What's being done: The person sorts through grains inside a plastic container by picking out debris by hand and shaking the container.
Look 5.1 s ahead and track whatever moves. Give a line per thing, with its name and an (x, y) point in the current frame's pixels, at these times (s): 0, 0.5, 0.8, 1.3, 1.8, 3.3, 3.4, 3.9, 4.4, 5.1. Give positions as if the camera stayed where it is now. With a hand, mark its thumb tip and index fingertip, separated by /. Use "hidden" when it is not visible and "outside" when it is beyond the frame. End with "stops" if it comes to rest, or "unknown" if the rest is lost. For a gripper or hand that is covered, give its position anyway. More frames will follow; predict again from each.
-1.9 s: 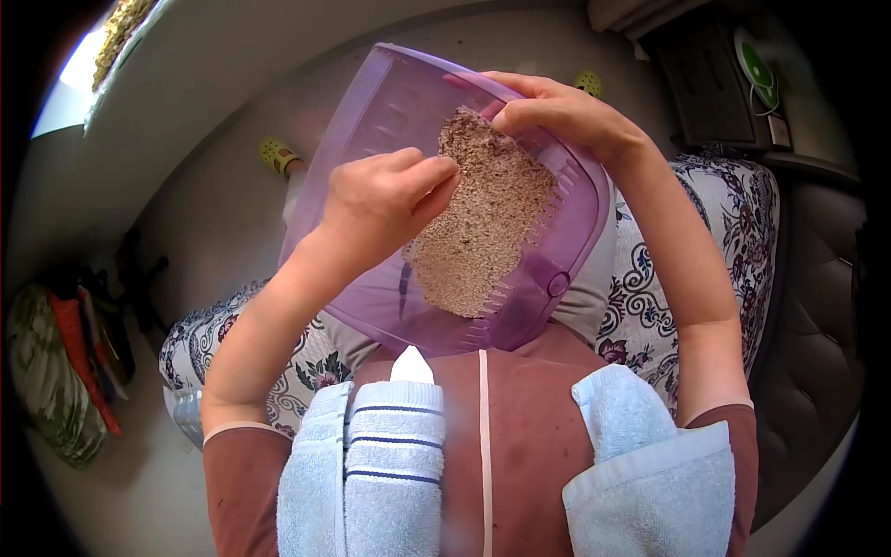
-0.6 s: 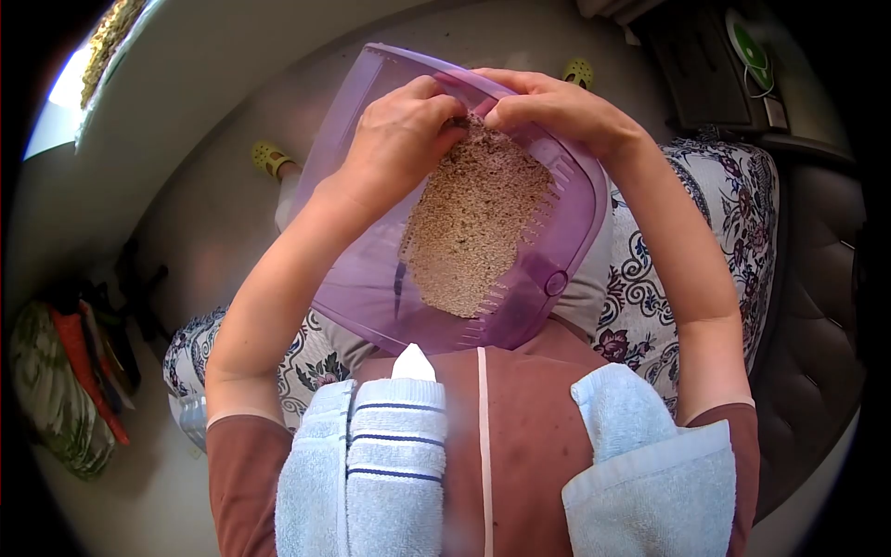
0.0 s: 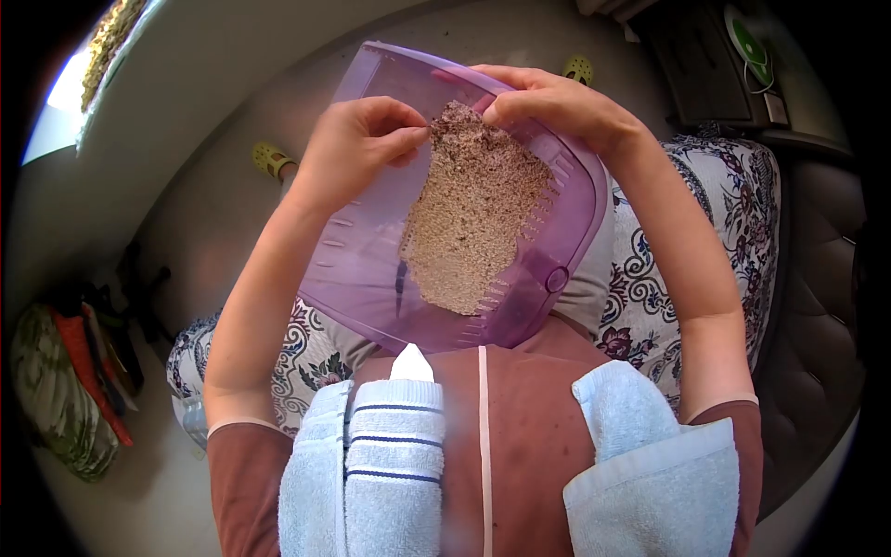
left hand: (424, 134)/(421, 128) (408, 121)/(418, 127) (405, 116)/(419, 121) (299, 73)/(313, 63) (436, 138)/(436, 121) (369, 108)/(375, 89) (421, 140)/(429, 123) (434, 135)/(438, 127) (423, 134)/(427, 122) (416, 128)/(420, 115)

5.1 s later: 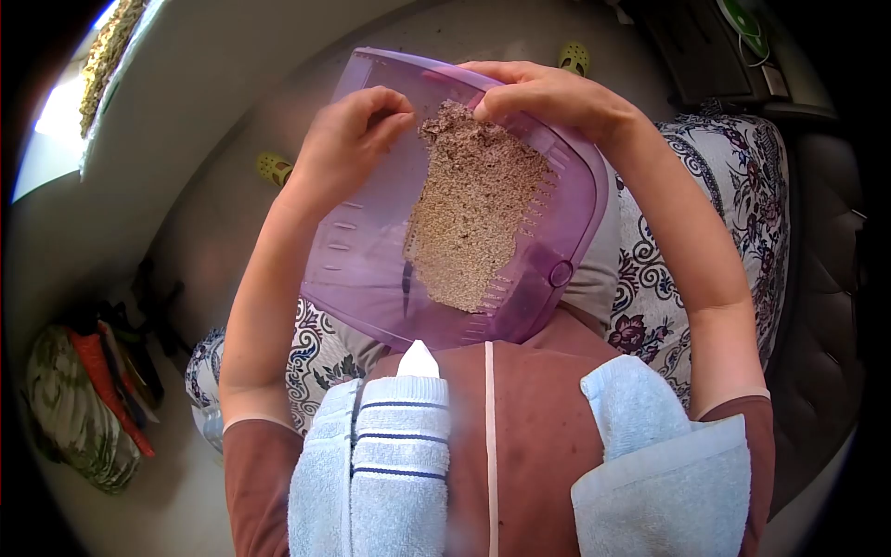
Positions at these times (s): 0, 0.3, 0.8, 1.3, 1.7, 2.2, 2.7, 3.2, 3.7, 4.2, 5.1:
left hand: (403, 127)/(405, 114) (426, 136)/(427, 127) (318, 74)/(322, 65) (454, 165)/(456, 150) (472, 156)/(473, 147) (445, 141)/(440, 133) (342, 74)/(346, 77) (448, 169)/(450, 155) (457, 186)/(460, 175) (460, 171)/(466, 153) (463, 208)/(460, 199)

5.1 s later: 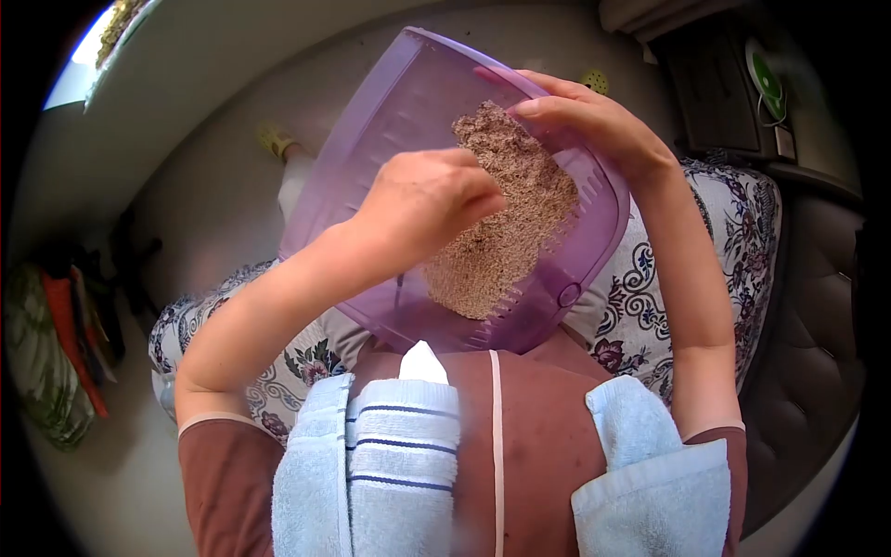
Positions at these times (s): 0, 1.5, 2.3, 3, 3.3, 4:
translucent purple plastic container: (461, 198) (475, 202) (474, 204) (476, 199) stops
left hand: (490, 202)/(488, 193) (474, 115)/(462, 115) (451, 100)/(440, 113) (473, 121)/(466, 110) (480, 118)/(473, 105) (479, 105)/(483, 96)
right hand: (525, 110)/(490, 86) (526, 113)/(489, 86) (526, 115)/(490, 99) (531, 111)/(497, 94) (540, 113)/(503, 91) (552, 118)/(516, 93)

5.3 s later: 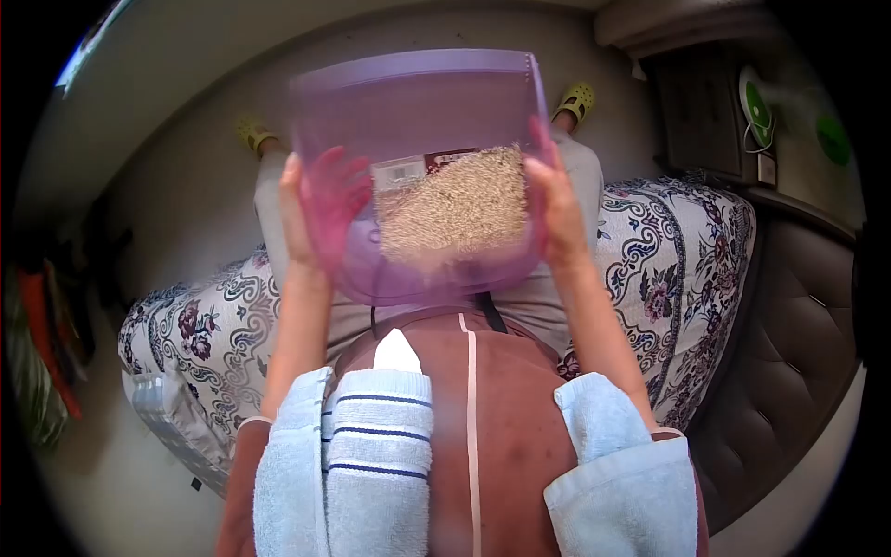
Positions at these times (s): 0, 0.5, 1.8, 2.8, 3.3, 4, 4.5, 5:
translucent purple plastic container: (422, 181) (406, 189) (420, 193) (387, 190) (434, 185) (500, 202) (496, 265) (494, 265)
pile of beige grains: (458, 209) (433, 217) (449, 212) (425, 217) (461, 201) (545, 208) (535, 261) (531, 261)
left hand: (291, 157)/(345, 151) (284, 177)/(338, 167) (307, 189)/(351, 179) (270, 187)/(323, 175) (308, 180)/(363, 170) (276, 205)/(271, 180) (484, 142)/(490, 128) (478, 145)/(479, 133)
right hand: (532, 159)/(529, 122) (506, 185)/(512, 139) (533, 163)/(509, 144) (498, 160)/(480, 140) (554, 154)/(526, 137) (594, 115)/(554, 96) (560, 167)/(517, 136) (551, 164)/(509, 139)

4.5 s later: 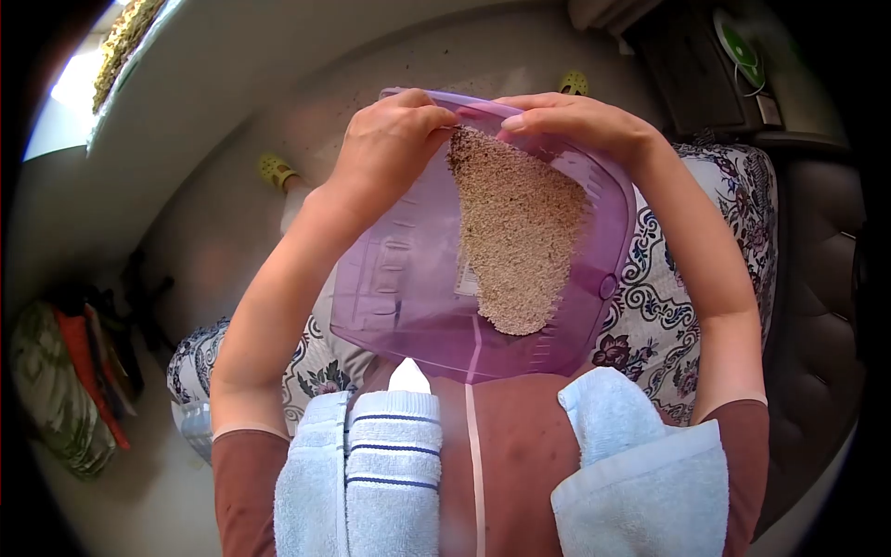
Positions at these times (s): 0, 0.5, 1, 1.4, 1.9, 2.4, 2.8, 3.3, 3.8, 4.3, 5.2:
left hand: (447, 129)/(450, 116) (445, 134)/(444, 124) (412, 144)/(415, 136) (391, 128)/(394, 131) (310, 100)/(305, 92) (427, 144)/(431, 133) (446, 138)/(447, 129) (444, 139)/(454, 131) (445, 163)/(449, 150) (414, 141)/(420, 130) (429, 151)/(433, 138)
right hand: (509, 128)/(478, 117) (502, 128)/(472, 122) (496, 133)/(467, 122) (500, 135)/(470, 128) (506, 135)/(474, 125) (504, 136)/(473, 125) (504, 135)/(477, 125) (500, 132)/(473, 122) (502, 132)/(474, 124) (497, 132)/(469, 124) (492, 135)/(468, 128)

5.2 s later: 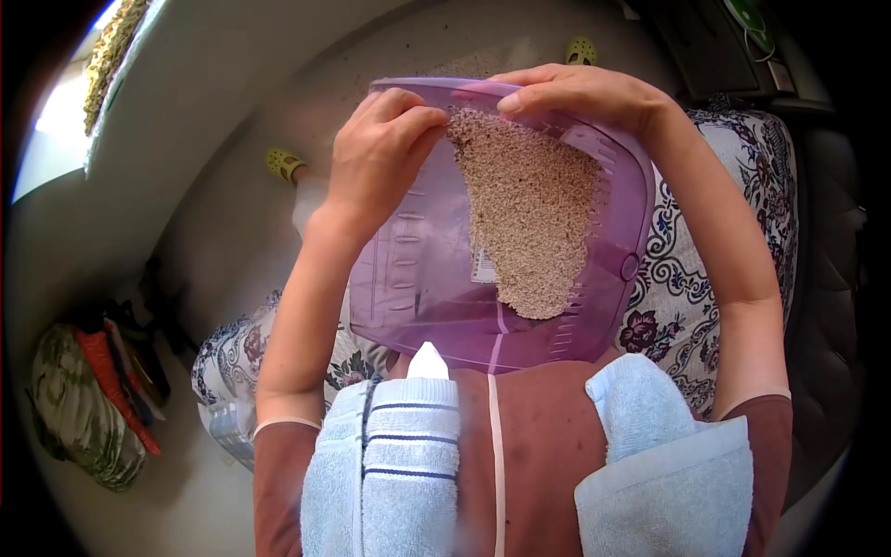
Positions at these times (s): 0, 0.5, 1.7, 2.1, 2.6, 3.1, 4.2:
left hand: (436, 131)/(440, 116) (430, 120)/(426, 112) (431, 128)/(436, 107) (416, 122)/(421, 106) (392, 123)/(398, 108) (353, 109)/(352, 100) (344, 122)/(341, 112)

